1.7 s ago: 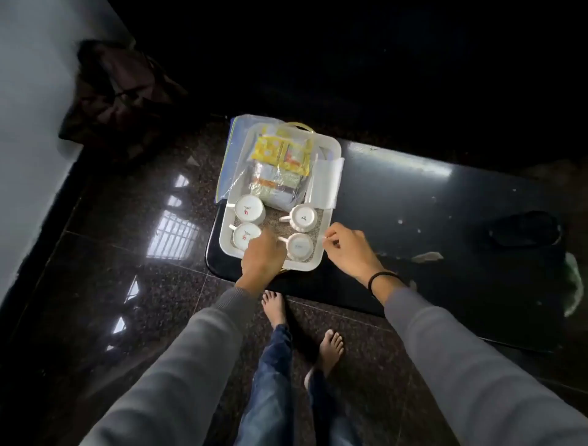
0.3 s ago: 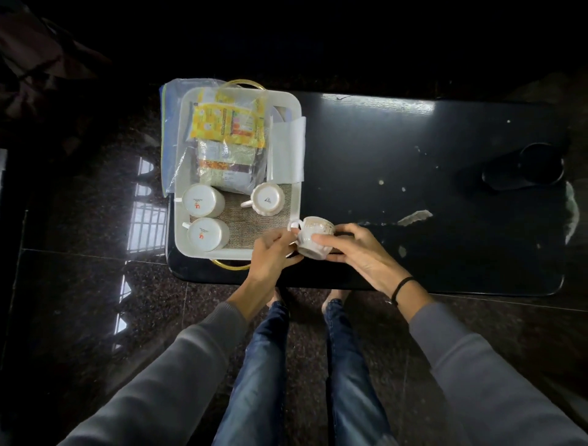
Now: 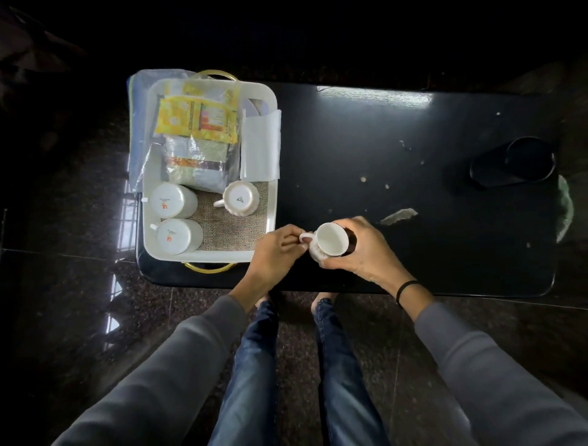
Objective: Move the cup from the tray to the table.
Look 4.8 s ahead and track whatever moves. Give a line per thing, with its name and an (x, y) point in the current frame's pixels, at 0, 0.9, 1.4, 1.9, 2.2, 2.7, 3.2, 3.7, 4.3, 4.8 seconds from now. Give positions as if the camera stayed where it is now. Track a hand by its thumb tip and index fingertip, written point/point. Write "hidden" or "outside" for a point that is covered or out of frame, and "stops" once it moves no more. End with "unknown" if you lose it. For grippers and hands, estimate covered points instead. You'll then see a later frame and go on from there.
white patterned cup: (241, 198) (241, 198) (241, 198) (239, 199) (248, 200) (349, 202) (420, 243) stops
left hand: (305, 245)/(307, 239) (309, 240)/(312, 235) (292, 239)/(300, 224) (238, 223)/(243, 223) (242, 231)/(231, 226) (352, 235)/(330, 192) (403, 249)/(408, 247) (412, 251)/(417, 256) (409, 249)/(408, 253) (406, 238)/(404, 252)
right hand: (320, 265)/(328, 228) (328, 256)/(336, 225) (310, 254)/(325, 203) (244, 216)/(228, 182) (243, 217)/(243, 183) (347, 203)/(355, 192) (440, 225)/(423, 230) (433, 226)/(421, 228) (428, 227)/(415, 220) (425, 224)/(427, 217)

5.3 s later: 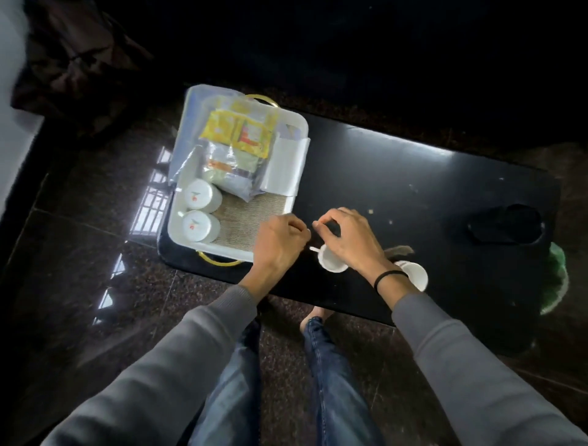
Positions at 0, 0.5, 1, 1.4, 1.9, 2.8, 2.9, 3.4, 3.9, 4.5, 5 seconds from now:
plain white mug: (200, 226) (202, 220) (213, 229) (294, 220) (354, 207) (346, 213) stops
plain white mug: (202, 196) (202, 196) (202, 196) (202, 196) (202, 196) (202, 196) (202, 196) (204, 198) (207, 201) (321, 202) (414, 218)
left hand: (308, 230)/(307, 231) (211, 220)/(186, 214) (226, 222)/(204, 221) (307, 237)/(279, 202) (334, 216)/(331, 204) (317, 213)/(323, 202) (309, 210)/(316, 199) (213, 203)/(213, 178) (218, 212)/(205, 184) (314, 188)/(319, 202) (415, 227)/(403, 209)
right hand: (315, 223)/(320, 230) (202, 212)/(207, 219) (224, 212)/(228, 229) (294, 207)/(298, 221) (339, 217)/(360, 194) (331, 229)/(353, 190) (324, 223)/(344, 186) (224, 212)/(231, 190) (214, 211)/(223, 190) (326, 191)/(325, 197) (423, 210)/(421, 212)

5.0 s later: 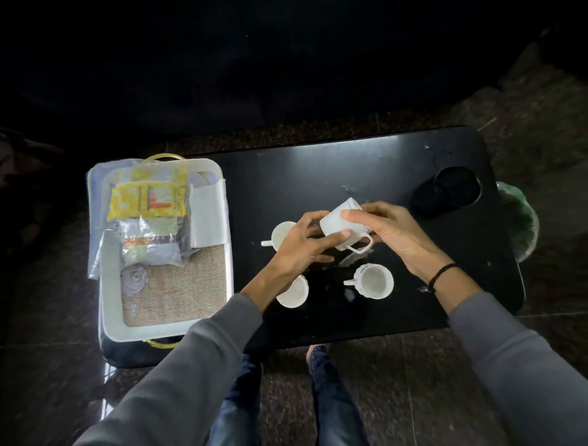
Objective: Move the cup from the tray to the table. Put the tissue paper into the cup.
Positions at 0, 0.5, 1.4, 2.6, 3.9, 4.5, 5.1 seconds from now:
plain white mug: (344, 223) (366, 222) (365, 222) (368, 229) stops
left hand: (347, 233)/(333, 216) (359, 238)/(352, 218) (354, 248)/(351, 223) (347, 238)/(352, 226) (264, 228)/(266, 207) (139, 241)/(144, 228) (162, 222)/(176, 215)
right hand: (345, 213)/(351, 212) (354, 217)/(377, 215) (350, 228)/(374, 205) (376, 207)/(381, 224) (280, 203)/(294, 206) (158, 221)/(164, 222) (208, 203)/(207, 188)

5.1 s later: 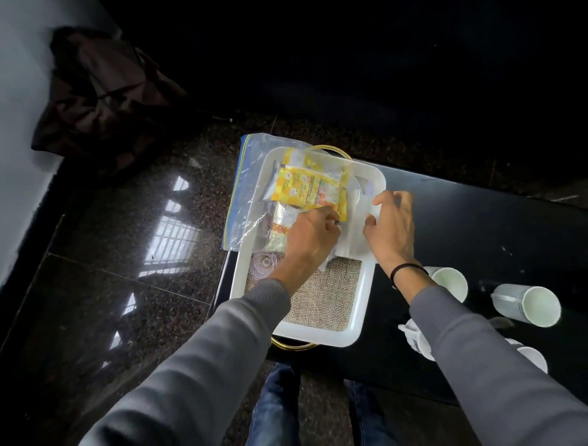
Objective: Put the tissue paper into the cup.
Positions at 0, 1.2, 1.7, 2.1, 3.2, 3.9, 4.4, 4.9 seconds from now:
white tissue paper: (365, 223) (404, 219) (478, 253) (554, 276) outside outside outside outside
left hand: (326, 223)/(336, 219) (401, 188)/(382, 206) (464, 239)/(464, 237) outside outside outside outside outside
right hand: (372, 218)/(376, 201) (440, 204)/(433, 203) (506, 257)/(514, 248) outside outside outside outside outside

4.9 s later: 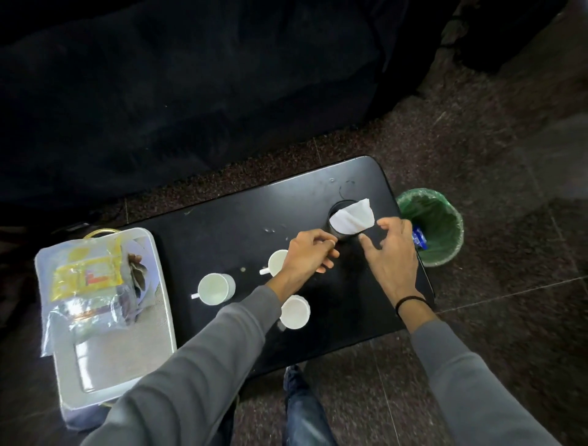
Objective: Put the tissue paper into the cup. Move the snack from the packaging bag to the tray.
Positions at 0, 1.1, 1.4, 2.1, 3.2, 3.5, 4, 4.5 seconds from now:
clear zip bag with blue seal: (86, 292) (86, 292) (96, 284) (99, 284) (81, 328) (76, 330) (116, 312) (140, 295)
yellow soya chunks packet: (86, 277) (86, 277) (86, 277) (81, 274) outside outside outside outside
green snack packet: (91, 303) (91, 303) (91, 303) (78, 305) (29, 349) (3, 361) (54, 353) (90, 348)
orange and white snack packet: (96, 321) (96, 321) (96, 321) (85, 324) (10, 368) (25, 367) hidden hidden
left hand: (328, 242)/(336, 242) (80, 325)/(88, 317) (13, 332)/(20, 328) (15, 326)/(22, 328) outside outside outside (54, 391)/(58, 386)
right hand: (362, 237)/(378, 226) (94, 311)/(95, 310) (76, 307)/(78, 305) (67, 307)/(70, 305) (14, 319)/(7, 317) outside (57, 324)/(61, 310) (66, 315)/(80, 315)

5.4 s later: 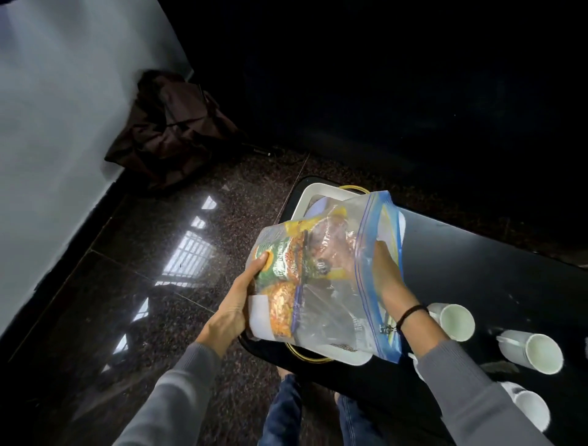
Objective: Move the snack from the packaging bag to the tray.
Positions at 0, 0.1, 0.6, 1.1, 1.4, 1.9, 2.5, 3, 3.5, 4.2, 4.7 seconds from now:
clear zip bag with blue seal: (326, 276) (322, 276) (287, 259) (290, 266) (306, 264) (332, 278) (318, 270) (276, 267) (290, 267) (322, 277) (336, 289)
yellow soya chunks packet: (324, 241) (328, 239) (395, 207) (358, 235) (357, 230) stops
green snack packet: (280, 258) (276, 258) (242, 253) (245, 259) (261, 253) (290, 255) (326, 240) (390, 259) (365, 274) (346, 261) (346, 261)
orange and white snack packet: (273, 311) (270, 310) (245, 302) (247, 309) (261, 304) (283, 307) (269, 294) (235, 299) (248, 297) (273, 297) (284, 305)
left hand: (274, 262)/(285, 270) (268, 258)/(279, 266) (230, 257)/(244, 259) (229, 259)/(245, 261) (245, 251)/(262, 257) (270, 246)/(286, 254) (256, 241)/(270, 253) (220, 255)/(235, 262) (234, 253)/(248, 261) (262, 245)/(277, 254) (272, 242)/(287, 259)
right hand: (360, 238)/(354, 256) (350, 234)/(358, 258) (407, 212)/(399, 220) (367, 235)/(378, 240) (383, 233)/(391, 229) (367, 258)/(366, 266) (350, 228)/(336, 227) (384, 254)/(390, 252) (352, 271)/(373, 277) (319, 298)/(309, 287) unknown

